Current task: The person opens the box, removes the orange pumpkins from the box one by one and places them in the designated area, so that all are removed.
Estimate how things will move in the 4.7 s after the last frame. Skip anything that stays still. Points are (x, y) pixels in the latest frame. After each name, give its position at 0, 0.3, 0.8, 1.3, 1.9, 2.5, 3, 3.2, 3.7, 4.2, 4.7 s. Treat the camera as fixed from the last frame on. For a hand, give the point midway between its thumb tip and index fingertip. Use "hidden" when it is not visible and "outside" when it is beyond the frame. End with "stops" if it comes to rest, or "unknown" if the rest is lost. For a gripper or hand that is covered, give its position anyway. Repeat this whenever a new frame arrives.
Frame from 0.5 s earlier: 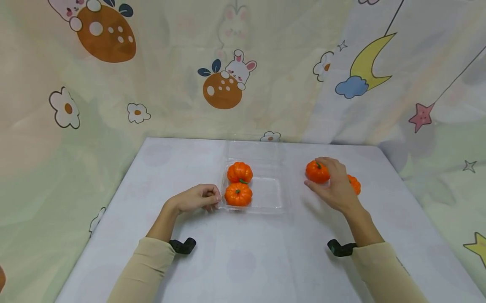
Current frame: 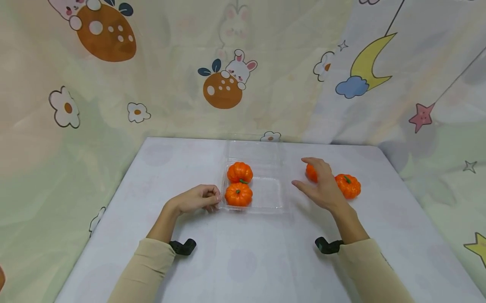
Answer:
orange toy pumpkin: (238, 194) (238, 194) (238, 194) (238, 194) (238, 194) (239, 195) (239, 194) (238, 193) (242, 192) (244, 191) (252, 187)
right hand: (300, 172) (289, 171) (275, 175) (259, 182) (251, 189) (246, 192) (242, 191) (240, 190) (241, 190) (244, 190) (254, 189)

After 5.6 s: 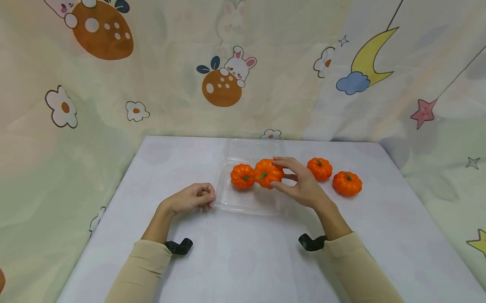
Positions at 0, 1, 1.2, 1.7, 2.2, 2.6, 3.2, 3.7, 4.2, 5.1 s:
orange toy pumpkin: (269, 173) (303, 174) (308, 174) (326, 182) (350, 183) (366, 186) (378, 192) (380, 198) (378, 202) (376, 203)
right hand: (274, 175) (310, 176) (318, 176) (336, 184) (363, 185) (379, 189) (393, 193) (397, 199) (394, 202) (397, 193)

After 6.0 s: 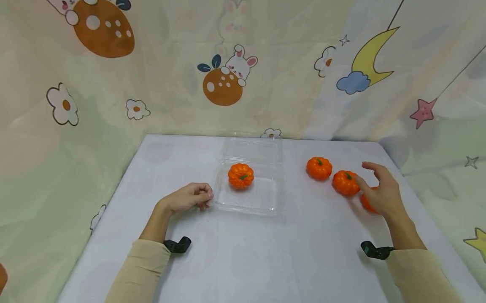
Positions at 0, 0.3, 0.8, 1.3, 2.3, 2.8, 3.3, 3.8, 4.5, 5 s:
orange toy pumpkin: (241, 176) (241, 176) (241, 176) (241, 176) (241, 176) (241, 176) (243, 178) (243, 180) (238, 187) (236, 189)
right hand: (363, 171) (351, 165) (331, 161) (306, 160) (273, 163) (258, 168) (248, 177) (245, 182) (240, 190) (238, 190)

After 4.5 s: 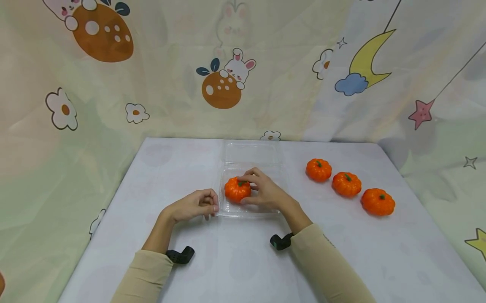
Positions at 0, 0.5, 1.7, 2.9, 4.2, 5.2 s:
orange toy pumpkin: (238, 189) (237, 192) (254, 177) (285, 156) (299, 153) (297, 158)
left hand: (219, 209) (218, 210) (218, 210) (215, 209) (209, 210) (209, 210)
right hand: (240, 192) (238, 193) (256, 179) (289, 157) (302, 153) (301, 157)

